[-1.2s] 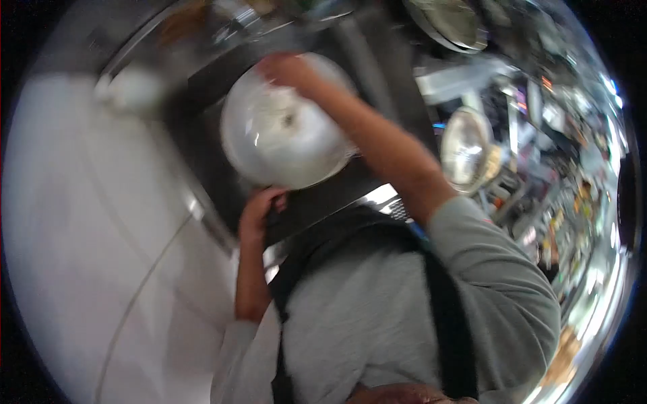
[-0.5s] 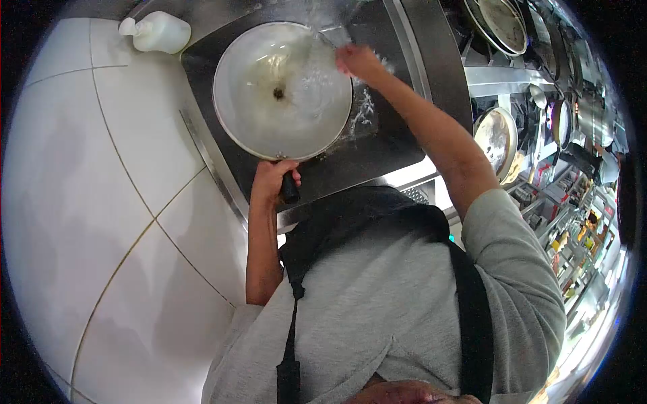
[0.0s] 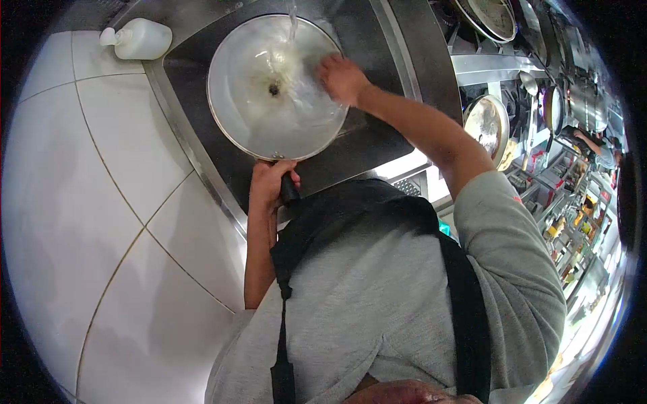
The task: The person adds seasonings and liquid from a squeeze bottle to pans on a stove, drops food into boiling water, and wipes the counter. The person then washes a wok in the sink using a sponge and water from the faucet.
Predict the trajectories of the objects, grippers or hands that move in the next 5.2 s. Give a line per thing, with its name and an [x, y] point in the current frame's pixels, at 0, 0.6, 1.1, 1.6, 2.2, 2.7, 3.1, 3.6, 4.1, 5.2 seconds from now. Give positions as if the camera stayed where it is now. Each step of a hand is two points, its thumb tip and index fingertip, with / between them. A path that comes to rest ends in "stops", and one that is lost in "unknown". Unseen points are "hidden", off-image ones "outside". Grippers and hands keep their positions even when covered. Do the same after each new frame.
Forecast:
silver wok with black handle: [278, 90] [303, 90] [312, 42] [279, 79] [295, 99] [285, 104] [285, 73] [297, 85] [270, 96] [331, 112]
left hand: [292, 161]/[293, 161] [305, 160]/[310, 158] [302, 113]/[302, 114] [291, 144]/[291, 146] [308, 162]/[307, 164] [303, 169]/[305, 169] [303, 141]/[301, 147] [309, 157]/[309, 159] [289, 157]/[288, 162] [337, 167]/[347, 150]
right hand: [325, 83]/[318, 74] [360, 78]/[367, 72] [376, 54]/[381, 59] [299, 7]/[292, 8] [278, 5]/[277, 9] [354, 45]/[356, 56] [374, 72]/[374, 83] outside [306, 31]/[297, 24] [485, 264]/[481, 254]

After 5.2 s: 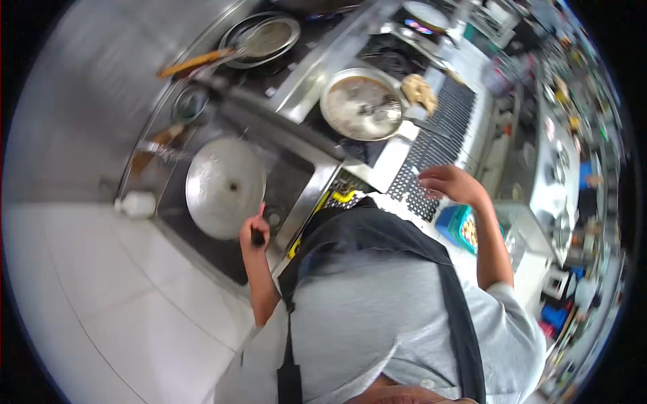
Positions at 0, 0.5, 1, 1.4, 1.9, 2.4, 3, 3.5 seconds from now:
silver wok with black handle: [226, 188] [216, 181] [228, 184] [192, 209] [192, 213] [191, 206] [203, 190] [206, 191]
left hand: [256, 215]/[261, 203] [249, 208]/[251, 211] [256, 213]/[262, 204] [230, 229]/[233, 224] [219, 257]/[218, 256] [222, 228]/[225, 220] [231, 208]/[236, 197] [235, 212]/[240, 200]
right hand: [425, 182]/[421, 179] [465, 211]/[463, 213] [461, 214]/[461, 217] [457, 216]/[456, 218] [445, 215]/[444, 218] [444, 234]/[442, 236] [448, 256]/[446, 259] [446, 249]/[445, 250]

